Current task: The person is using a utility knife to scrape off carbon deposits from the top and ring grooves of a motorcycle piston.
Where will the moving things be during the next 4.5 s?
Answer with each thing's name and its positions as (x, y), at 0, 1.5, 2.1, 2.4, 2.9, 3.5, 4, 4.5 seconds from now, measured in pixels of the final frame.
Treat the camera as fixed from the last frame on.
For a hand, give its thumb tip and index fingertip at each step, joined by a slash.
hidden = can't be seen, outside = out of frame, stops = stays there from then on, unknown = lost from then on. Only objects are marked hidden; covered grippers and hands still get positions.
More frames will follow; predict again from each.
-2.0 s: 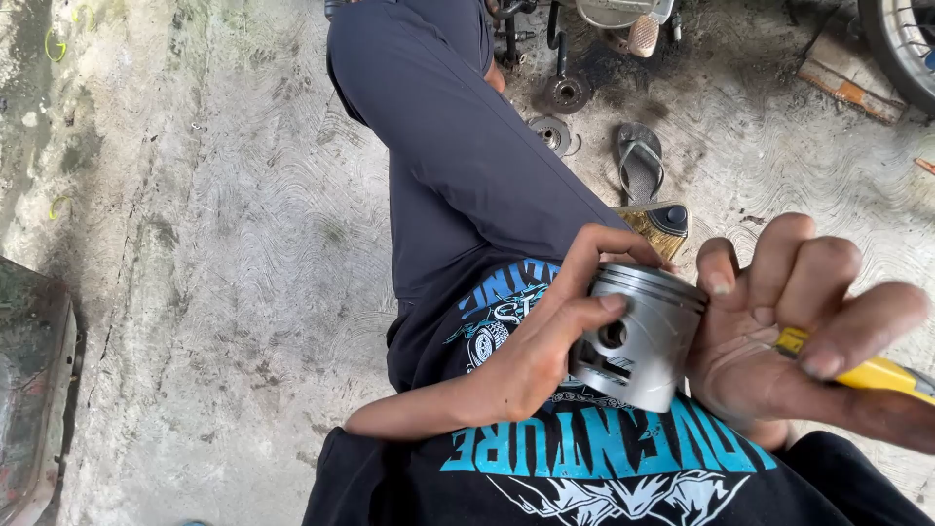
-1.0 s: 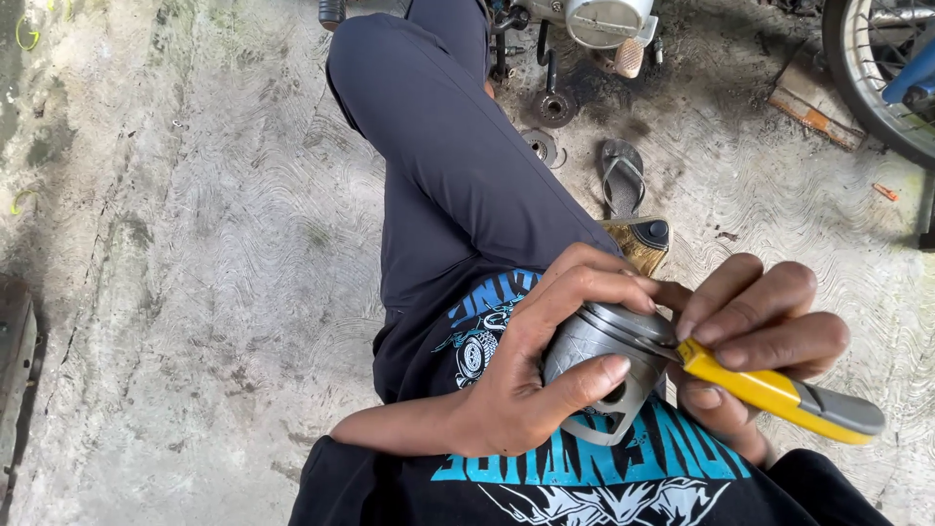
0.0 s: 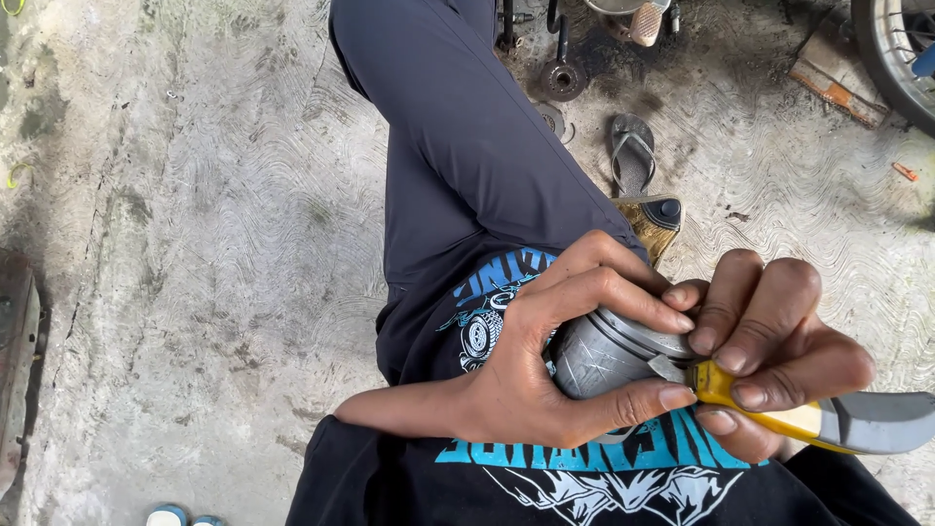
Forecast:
yellow and grey utility knife: (804, 415) (799, 402) (803, 429) (811, 425) (815, 438) (819, 418) (817, 427) (812, 434)
left hand: (683, 398)/(675, 334) (685, 398)/(677, 329) (685, 407)/(672, 340) (681, 400)/(666, 342) (682, 412)/(662, 350) (688, 420)/(670, 343) (686, 415)/(676, 360) (680, 406)/(668, 350)
right hand: (698, 412)/(760, 404) (681, 410)/(751, 392) (697, 431)/(769, 419) (709, 419)/(784, 411) (715, 438)/(786, 435) (725, 437)/(787, 414) (728, 439)/(789, 422) (722, 437)/(779, 429)

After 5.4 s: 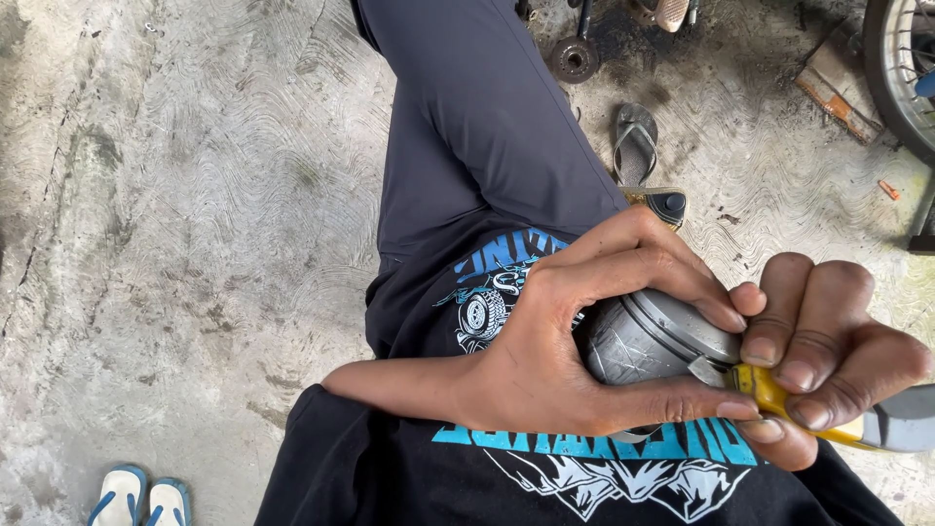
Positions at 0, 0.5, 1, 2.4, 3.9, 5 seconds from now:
silver metal piston: (656, 348) (655, 347) (654, 345) (652, 329) (643, 318) (634, 332)
yellow and grey utility knife: (840, 416) (837, 410) (838, 422) (833, 384) (819, 419) (813, 425)
left hand: (725, 416)/(720, 328) (729, 408)/(724, 324) (723, 406)/(708, 325) (724, 378)/(704, 307) (726, 347)/(710, 279) (627, 483)/(680, 263)
right hand: (741, 433)/(819, 415) (740, 423)/(815, 400) (741, 421)/(810, 414) (747, 386)/(817, 369) (731, 394)/(795, 380) (717, 368)/(769, 366)

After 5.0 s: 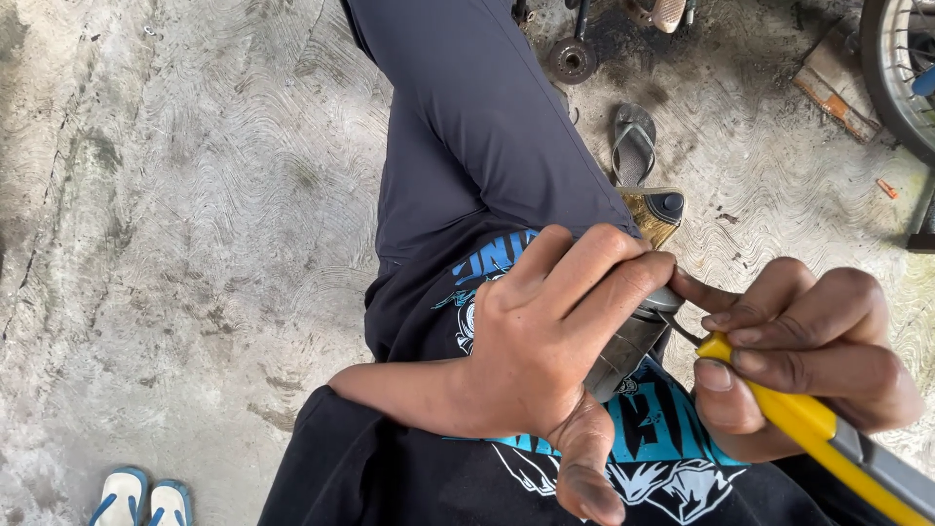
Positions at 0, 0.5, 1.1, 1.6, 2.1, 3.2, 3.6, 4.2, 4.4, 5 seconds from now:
silver metal piston: (631, 333) (642, 334) (634, 339) (638, 342) (643, 345) (641, 349) (634, 350) (632, 339) (630, 343) (636, 351)
yellow and grey utility knife: (811, 424) (819, 433) (751, 457) (815, 420) (820, 444) (787, 477) (808, 461) (816, 459) (802, 450) (817, 461)
left hand: (624, 486)/(677, 263) (674, 417)/(683, 275) (621, 485)/(688, 280) (631, 444)/(689, 295) (596, 480)/(705, 310) (662, 421)/(702, 309) (639, 430)/(694, 312) (669, 424)/(698, 313) (683, 415)/(698, 319) (594, 481)/(700, 311)
right hand: (715, 367)/(767, 365) (720, 385)/(772, 378) (676, 414)/(726, 415) (712, 372)/(774, 372) (764, 409)/(753, 401) (718, 431)/(776, 422) (716, 420)/(773, 403) (718, 415)/(773, 398) (704, 399)/(751, 396) (723, 423)/(778, 404)

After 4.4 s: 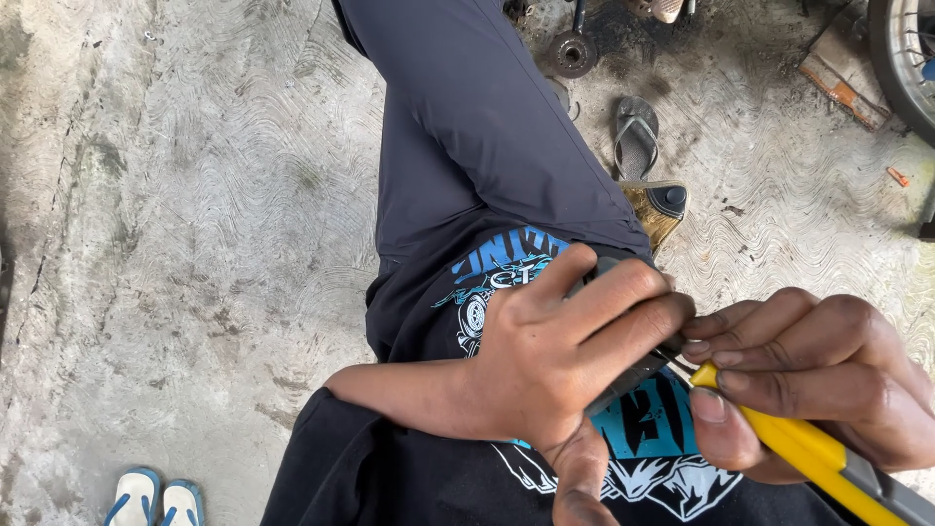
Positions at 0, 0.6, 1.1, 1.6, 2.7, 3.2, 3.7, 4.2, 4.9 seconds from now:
silver metal piston: (621, 342) (622, 353) (615, 314) (615, 301) (639, 366) (641, 373) (639, 368) (643, 372) (646, 373)
yellow and grey utility knife: (804, 447) (820, 458) (821, 458) (819, 444) (821, 468) (827, 462) (801, 452) (807, 454) (820, 466)
left hand: (673, 416)/(692, 316) (569, 490)/(692, 308) (646, 442)/(691, 311) (663, 476)/(685, 303) (547, 477)/(722, 331) (519, 469)/(720, 343) (582, 481)/(716, 342) (605, 469)/(722, 351) (573, 469)/(718, 355)
right hand: (703, 395)/(751, 392) (724, 418)/(779, 400) (724, 420)/(778, 398) (722, 398)/(767, 386) (767, 471)/(810, 435) (744, 447)/(829, 436) (701, 411)/(792, 418) (740, 417)/(801, 427) (752, 437)/(809, 440)

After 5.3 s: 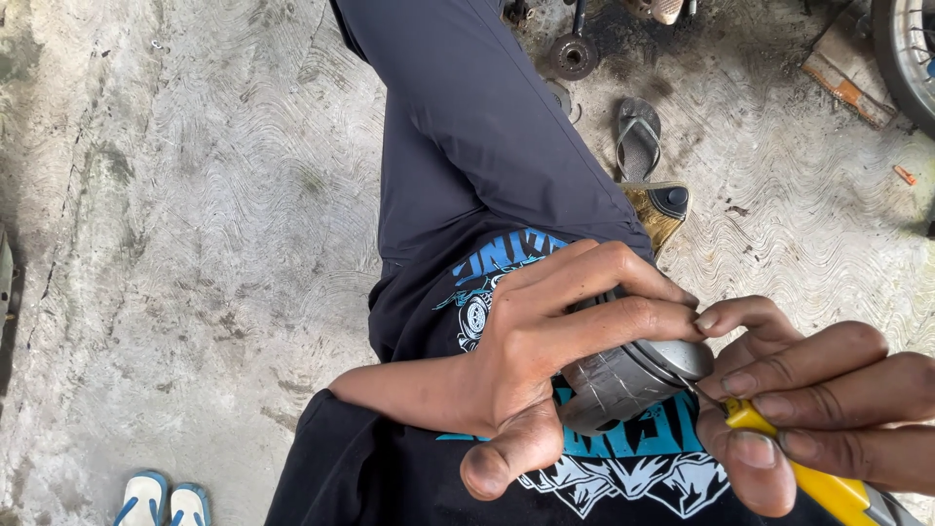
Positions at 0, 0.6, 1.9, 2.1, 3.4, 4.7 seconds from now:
yellow and grey utility knife: (815, 475) (813, 465) (808, 444) (793, 435) (834, 465) (847, 454)
left hand: (529, 466)/(702, 340) (570, 493)/(713, 335) (637, 447)/(696, 297) (616, 467)/(694, 292) (510, 523)/(682, 328) (431, 383)/(672, 330)
right hand: (773, 467)/(820, 453) (743, 445)/(801, 434) (714, 406)/(792, 396) (699, 389)/(769, 379) (764, 420)/(798, 439) (814, 442)/(840, 423)

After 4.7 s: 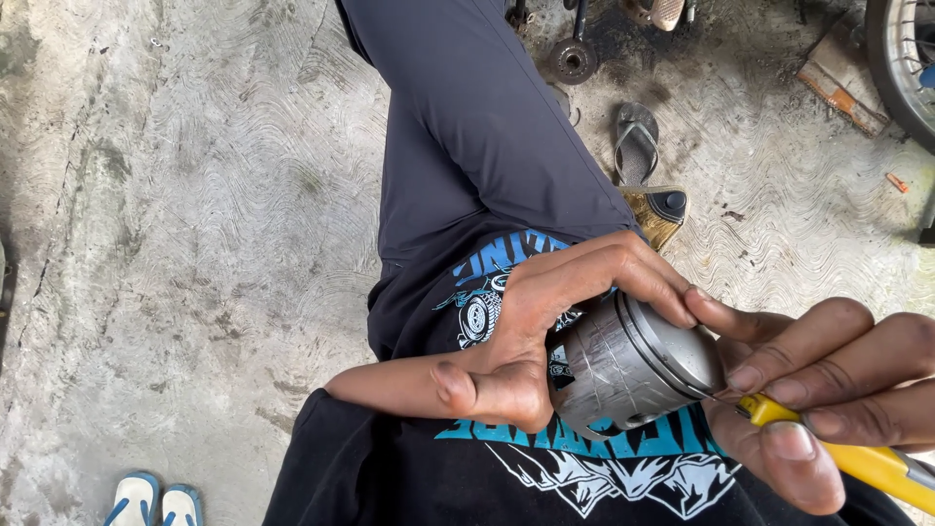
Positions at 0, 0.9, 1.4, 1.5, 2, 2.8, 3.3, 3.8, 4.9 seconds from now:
silver metal piston: (634, 365) (642, 360) (646, 358) (645, 355) (645, 340) (636, 320) (645, 352) (654, 347) (706, 375)
yellow and grey utility knife: (847, 453) (852, 439) (847, 419) (848, 419) (857, 416) (871, 422) (867, 435) (853, 414) (869, 417)
left hand: (439, 375)/(675, 328) (438, 322)/(686, 308) (470, 224)/(676, 275) (470, 224)/(673, 274) (502, 206)/(690, 269) (580, 209)/(712, 273) (493, 202)/(689, 284) (566, 224)/(705, 271) (706, 438)/(704, 314)
right hand: (815, 441)/(840, 422) (826, 445)/(844, 403) (813, 405)/(842, 371) (817, 405)/(840, 375) (874, 455)/(856, 383) (917, 469)/(864, 390) (863, 424)/(854, 395) (829, 382)/(841, 365) (858, 403)/(863, 381)

